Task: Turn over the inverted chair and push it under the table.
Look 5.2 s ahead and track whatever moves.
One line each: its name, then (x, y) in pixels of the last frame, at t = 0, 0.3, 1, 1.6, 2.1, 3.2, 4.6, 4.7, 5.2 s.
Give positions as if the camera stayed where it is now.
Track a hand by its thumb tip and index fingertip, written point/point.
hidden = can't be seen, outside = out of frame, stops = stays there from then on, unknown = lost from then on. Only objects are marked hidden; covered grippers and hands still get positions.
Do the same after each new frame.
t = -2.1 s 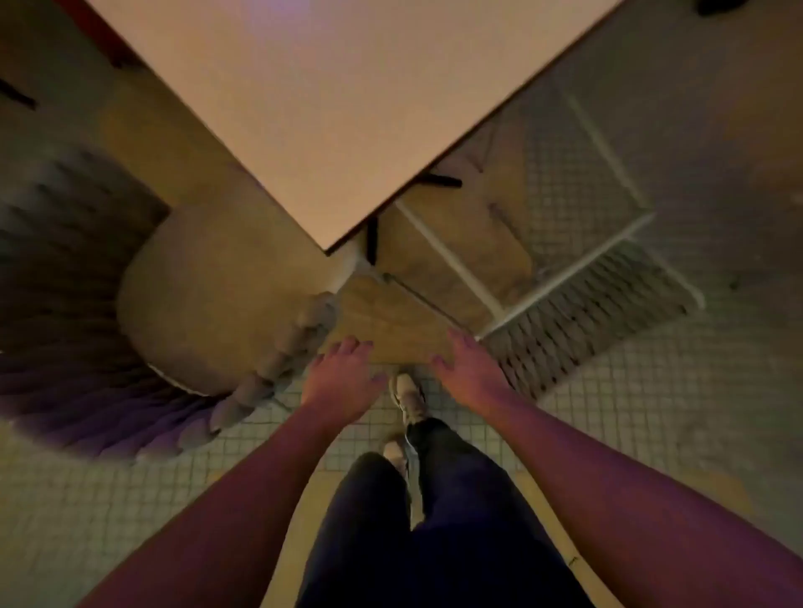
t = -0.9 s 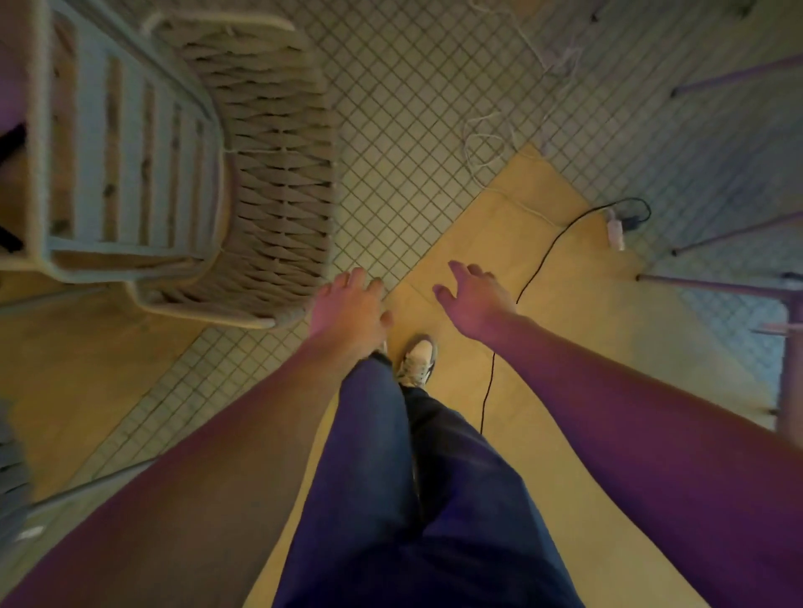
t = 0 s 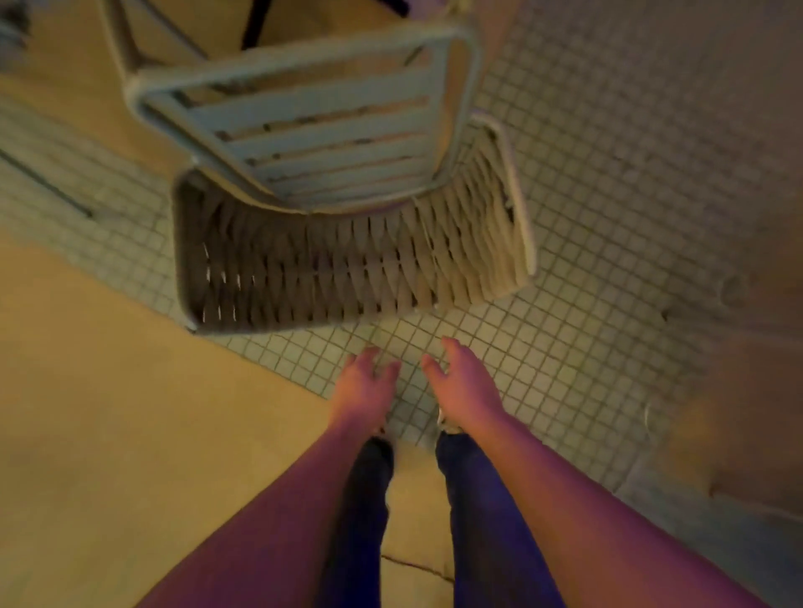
woven chair with bare slatted seat: (341, 191) (341, 191) (363, 218) (354, 209) (351, 185) (315, 36) (349, 1) (360, 13) (366, 32)
left hand: (397, 360)/(377, 348) (358, 337)/(362, 342) (345, 309)/(342, 312) (327, 334)/(324, 338) (316, 388)/(301, 389) (174, 136)/(153, 168) outside (64, 0)/outside outside
right hand: (424, 352)/(441, 335) (407, 323)/(412, 327) (422, 290)/(428, 301) (433, 318)/(436, 331) (472, 356)/(475, 377) (483, 97)/(517, 112) outside outside outside

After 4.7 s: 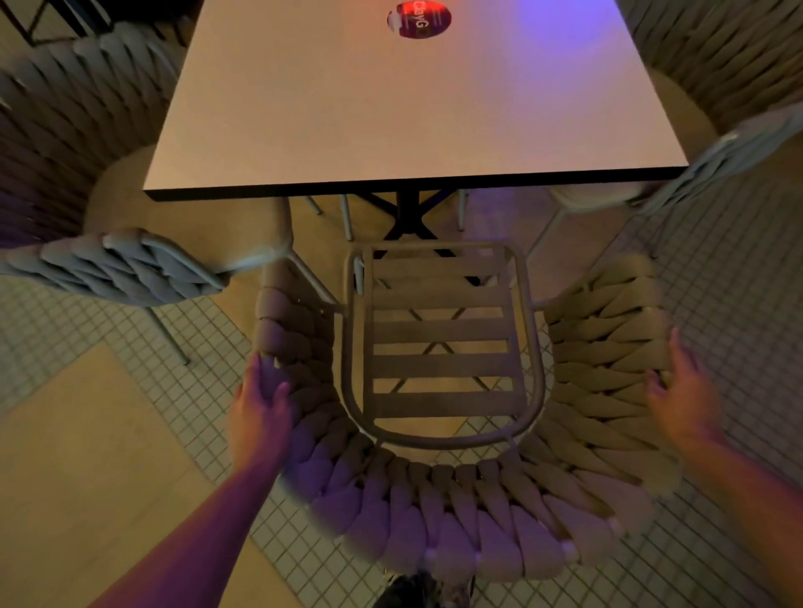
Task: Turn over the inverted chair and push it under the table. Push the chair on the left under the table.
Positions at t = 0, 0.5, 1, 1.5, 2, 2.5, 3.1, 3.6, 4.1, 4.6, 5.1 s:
woven chair with bare slatted seat: (449, 395) (449, 400) (443, 401) (431, 397) (430, 397) (645, 190) stops
left hand: (284, 384)/(254, 355) (286, 332)/(265, 284) (282, 328)/(269, 284) (266, 325)/(254, 278) (265, 322)/(253, 277) (351, 347)/(337, 303) (769, 400)/(722, 362) outside outside outside outside/(773, 9)
right hand: (650, 372)/(676, 328) (627, 320)/(646, 267) (630, 319)/(638, 271) (611, 316)/(620, 270) (607, 317)/(617, 272) (581, 353)/(609, 314) outside outside outside outside outside

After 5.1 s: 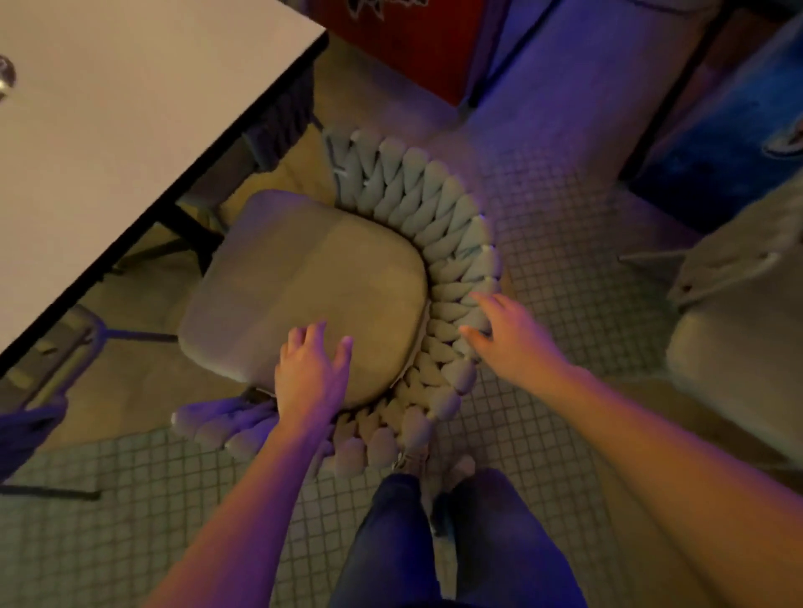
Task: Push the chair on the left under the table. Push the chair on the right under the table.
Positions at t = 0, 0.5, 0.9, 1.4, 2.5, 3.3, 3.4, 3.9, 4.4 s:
woven chair with seat cushion: (339, 311) (339, 311) (353, 320) (350, 331) (345, 339) (354, 333) (354, 332) (352, 289) (352, 289)
left hand: (347, 337)/(321, 322) (290, 385)/(261, 389) (253, 418)/(198, 447) (223, 432)/(163, 451) (171, 424)/(109, 432) (183, 413)/(120, 426) (186, 412)/(127, 428) (113, 521)/(106, 526) outside
right hand: (462, 323)/(472, 289) (455, 225)/(450, 190) (420, 192)/(400, 152) (425, 193)/(397, 150) (417, 215)/(398, 169) (407, 213)/(398, 164) (379, 222)/(371, 178) (184, 396)/(183, 359) outside

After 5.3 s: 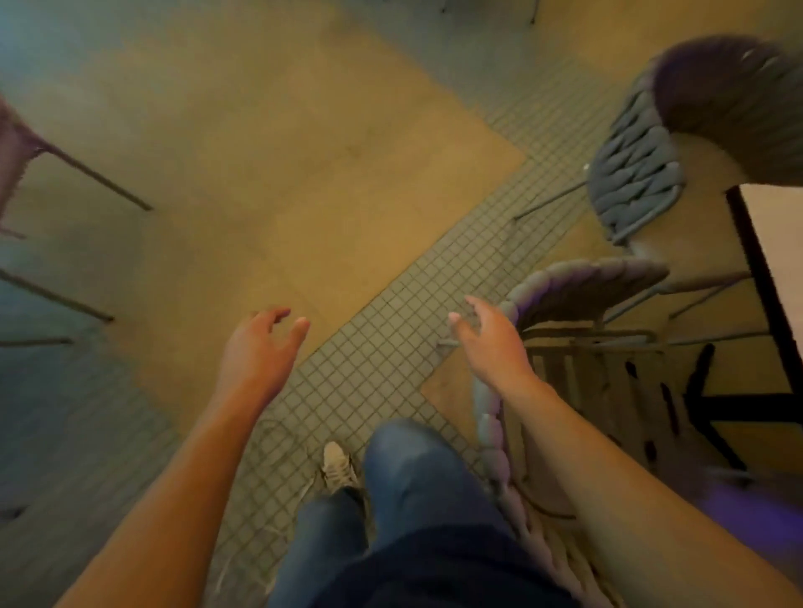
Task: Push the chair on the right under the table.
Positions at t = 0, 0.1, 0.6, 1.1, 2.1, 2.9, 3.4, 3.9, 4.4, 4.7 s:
woven chair with seat cushion: (703, 169) (703, 169) (703, 169) (703, 169) (703, 169) (687, 158) (696, 156) (727, 166) (743, 166) (745, 166)
left hand: (304, 315)/(289, 307) (320, 252)/(306, 247) (427, 35)/(415, 39) outside outside outside outside outside outside outside
right hand: (452, 310)/(466, 292) (454, 260)/(472, 248) (507, 87)/(522, 98) (572, 5)/(587, 23) (760, 20)/(763, 46) unknown

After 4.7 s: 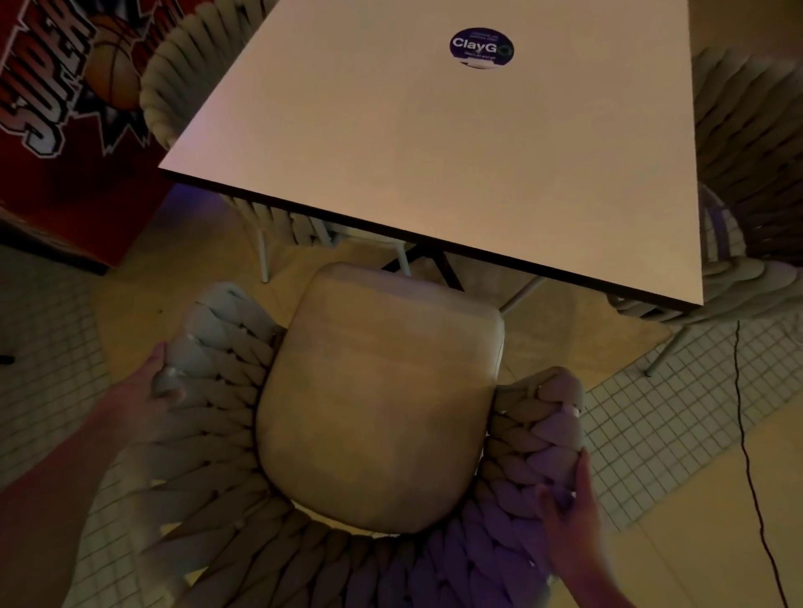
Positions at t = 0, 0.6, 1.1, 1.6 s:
right hand: (535, 488)/(583, 447) (540, 479)/(590, 441) (547, 480)/(595, 440) (552, 480)/(600, 442)

